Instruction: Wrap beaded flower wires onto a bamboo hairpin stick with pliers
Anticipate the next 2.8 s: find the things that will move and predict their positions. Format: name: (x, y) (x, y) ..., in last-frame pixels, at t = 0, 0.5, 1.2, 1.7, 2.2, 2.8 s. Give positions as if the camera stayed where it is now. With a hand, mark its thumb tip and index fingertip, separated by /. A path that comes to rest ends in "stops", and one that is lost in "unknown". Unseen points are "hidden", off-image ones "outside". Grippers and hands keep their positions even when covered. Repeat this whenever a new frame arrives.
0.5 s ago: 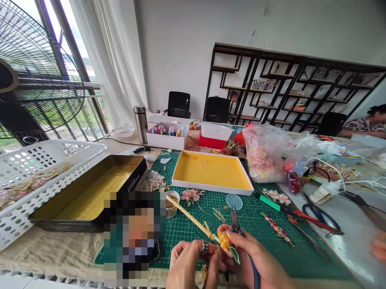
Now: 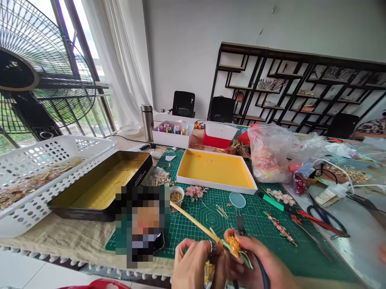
blue-handled pliers: (245, 241) (261, 240) (278, 245) (269, 239) (274, 262) (283, 279)
bamboo hairpin with yellow flowers: (206, 230) (218, 235) stops
small yellow beaded flower wire: hidden hidden hidden hidden (257, 258) (263, 271)
right hand: (238, 235)/(228, 237) (256, 249)/(255, 250) (289, 247)/(286, 248) (282, 242)/(280, 245) (287, 265)/(285, 267) (293, 281)/(284, 273)

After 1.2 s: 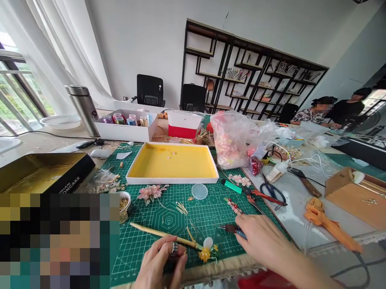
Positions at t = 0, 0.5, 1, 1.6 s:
blue-handled pliers: (234, 230) (227, 225) (228, 249) (232, 268)
small yellow beaded flower wire: hidden hidden (208, 256) (210, 273)
right hand: (243, 229)/(240, 231) (237, 225)/(236, 229) (239, 248)/(237, 252) (241, 267)/(234, 262)

